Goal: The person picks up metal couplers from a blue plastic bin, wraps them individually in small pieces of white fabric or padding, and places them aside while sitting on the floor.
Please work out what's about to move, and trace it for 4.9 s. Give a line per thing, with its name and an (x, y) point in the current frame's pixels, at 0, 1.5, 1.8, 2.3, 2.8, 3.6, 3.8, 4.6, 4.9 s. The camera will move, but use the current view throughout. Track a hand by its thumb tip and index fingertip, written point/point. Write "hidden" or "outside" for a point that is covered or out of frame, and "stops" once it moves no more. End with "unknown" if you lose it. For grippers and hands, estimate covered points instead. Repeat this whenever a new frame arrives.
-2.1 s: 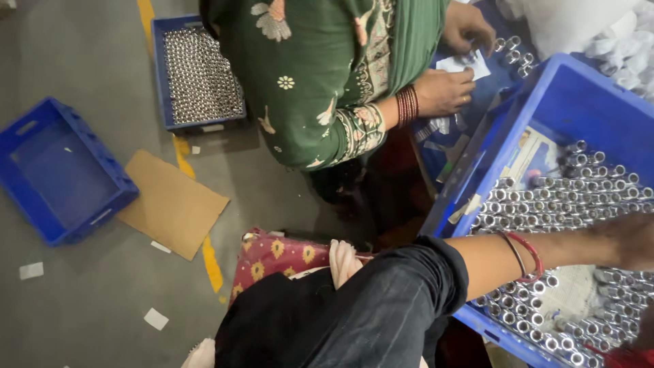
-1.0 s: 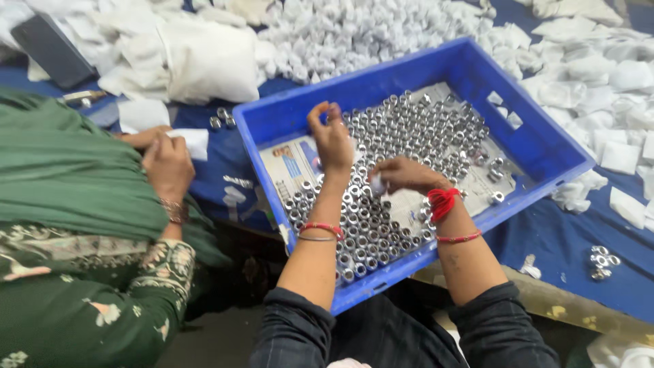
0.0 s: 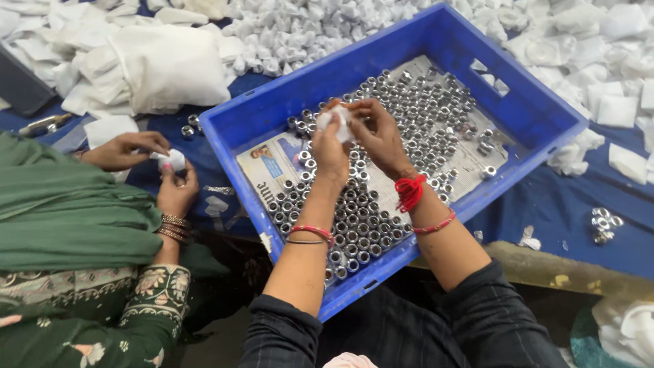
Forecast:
small white fabric pouch: (335, 123) (344, 114) (343, 114) (325, 115) (320, 110) (322, 116) (323, 116) (361, 129) (371, 133)
left hand: (335, 115)/(337, 102) (341, 114)/(336, 116) (347, 116)/(341, 114) (328, 106)/(324, 107) (324, 108)/(322, 111) (325, 112)/(326, 115) (326, 112)/(326, 114) (370, 140)/(367, 134) (335, 118)/(347, 119)
right hand: (349, 122)/(350, 113) (369, 118)/(381, 87) (375, 107)/(382, 90) (369, 171)/(362, 170) (364, 169)/(366, 166) (366, 119)/(359, 110) (369, 123)/(360, 113) (366, 126)/(367, 115) (374, 121)/(380, 122)

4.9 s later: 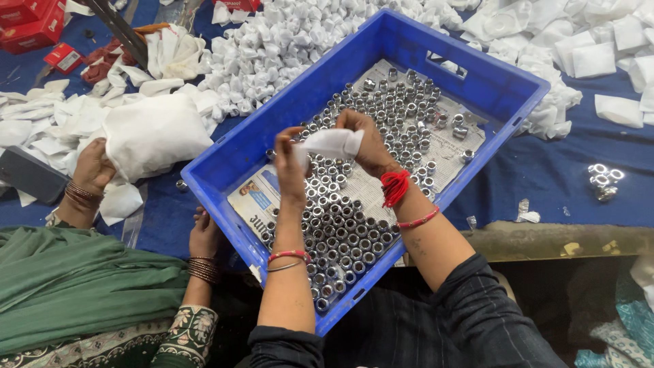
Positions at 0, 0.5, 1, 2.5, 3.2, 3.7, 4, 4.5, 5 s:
small white fabric pouch: (330, 144) (302, 148) (312, 141) (298, 146) (313, 148) hidden hidden hidden hidden
small white fabric pouch: hidden hidden hidden hidden (265, 153) (302, 144) (306, 134) (310, 129) (334, 143)
left hand: (292, 140)/(307, 137) (284, 136)/(296, 139) (299, 138)/(312, 140) (308, 139)/(314, 141) (273, 138)/(272, 139) (289, 142)/(293, 128) (295, 137)/(292, 137) (310, 135)/(312, 134) (311, 136)/(306, 120)
right hand: (329, 133)/(335, 132) (314, 149)/(299, 141) (318, 139)/(315, 130) (315, 145)/(308, 126) (326, 155)/(321, 144) (302, 156)/(303, 138) (320, 128)/(324, 133) (332, 111)/(329, 128) (344, 119)/(335, 113)

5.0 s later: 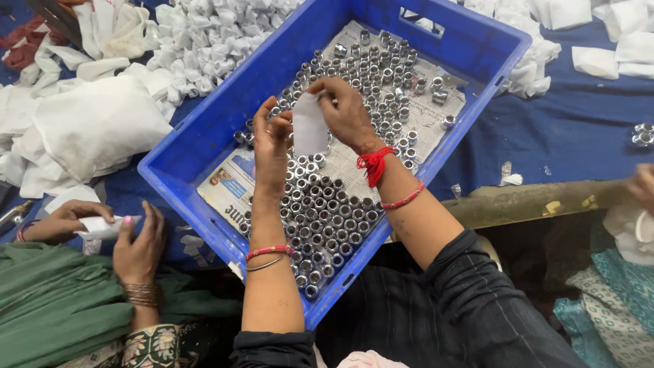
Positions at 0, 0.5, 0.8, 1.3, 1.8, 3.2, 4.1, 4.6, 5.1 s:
small white fabric pouch: (310, 125) (263, 127) (227, 131) (244, 121) (230, 125) (287, 115) (267, 140) (271, 119) (254, 138)
left hand: (283, 119)/(276, 101) (258, 115)/(255, 125) (214, 122)/(230, 117) (245, 119)/(242, 111) (226, 120)/(226, 118) (300, 122)/(279, 106) (244, 120)/(260, 127) (262, 119)/(268, 117) (248, 125)/(259, 122)
right hand: (318, 97)/(308, 91) (307, 116)/(303, 103) (330, 146)/(325, 146) (318, 163)/(312, 158) (308, 146)/(313, 141) (290, 114)/(293, 95) (289, 139)/(265, 132) (280, 124)/(279, 112) (275, 149)/(268, 142)

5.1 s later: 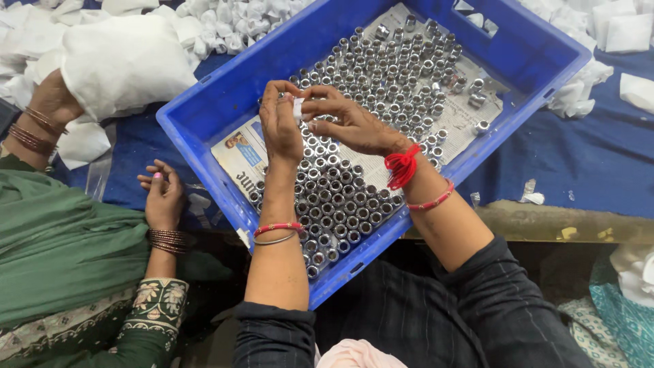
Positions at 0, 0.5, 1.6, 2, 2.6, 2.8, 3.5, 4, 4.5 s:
small white fabric pouch: (296, 107) (303, 102) (292, 105) (296, 105) (309, 103) (314, 102) (548, 128) stops
left hand: (287, 93)/(297, 92) (294, 89)/(304, 93) (280, 93)/(291, 99) (294, 96)/(299, 105) (287, 82)/(283, 81) (293, 85)/(272, 83) (338, 136)/(327, 134) (334, 142)/(325, 128) (337, 142)/(325, 128)
right hand: (310, 124)/(303, 115) (317, 104)/(313, 95) (306, 108)/(302, 100) (307, 109)/(308, 103) (308, 113)/(292, 94) (314, 108)/(304, 98) (311, 58)/(304, 36) (341, 126)/(332, 115) (337, 126)/(335, 113)

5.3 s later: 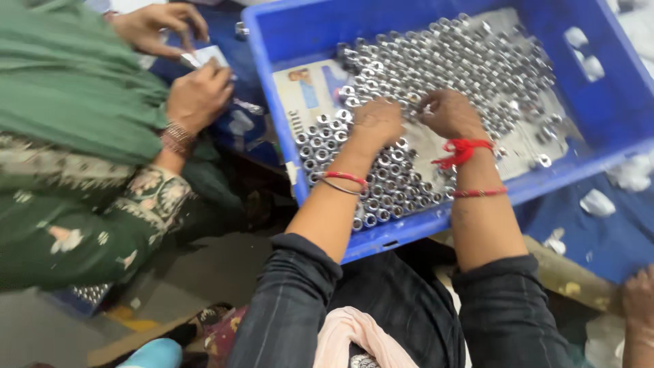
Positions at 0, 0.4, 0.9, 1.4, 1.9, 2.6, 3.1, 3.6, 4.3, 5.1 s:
left hand: (403, 131)/(394, 115) (408, 135)/(396, 114) (408, 139)/(397, 116) (407, 140)/(400, 120) (410, 145)/(403, 123) (416, 150)/(408, 124) (413, 150)/(408, 124) (414, 150)/(406, 126) (410, 150)/(403, 119) (410, 153)/(411, 106)
right hand: (421, 121)/(423, 110) (422, 126)/(426, 117) (417, 126)/(423, 117) (422, 126)/(423, 120) (427, 113)/(422, 110) (420, 123)/(416, 119) (416, 127)/(413, 120) (413, 127)/(414, 116) (409, 128)/(407, 120) (406, 117)/(403, 102)

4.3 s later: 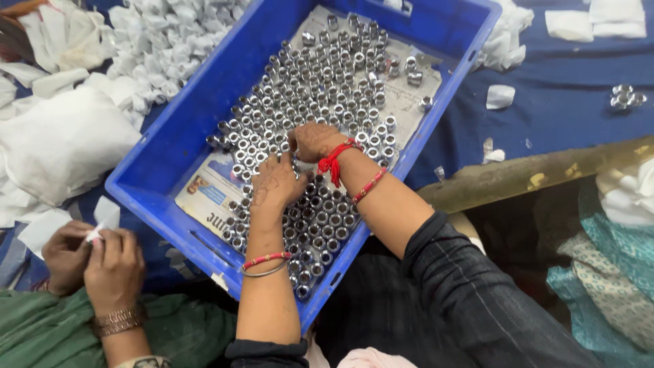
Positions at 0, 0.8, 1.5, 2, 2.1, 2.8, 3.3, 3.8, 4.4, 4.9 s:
large stuffed white cloth bag: (67, 141) (67, 141) (67, 141) (67, 141) (67, 141) (67, 141) (67, 141) (71, 137) (122, 114) (101, 139)
left hand: (310, 173)/(288, 153) (312, 175)/(284, 139) (311, 175)/(288, 144) (314, 176)/(290, 146) (313, 174)/(290, 146) (306, 166)/(286, 145) outside (65, 158)/(54, 148) (145, 153)/(127, 132) (108, 155)/(84, 140)
right hand: (298, 156)/(294, 149) (286, 152)/(277, 141) (288, 155)/(283, 147) (288, 157)/(284, 152) (288, 155)/(283, 148) (293, 155)/(289, 146) (293, 163)/(284, 158) (285, 157)/(282, 152) stops

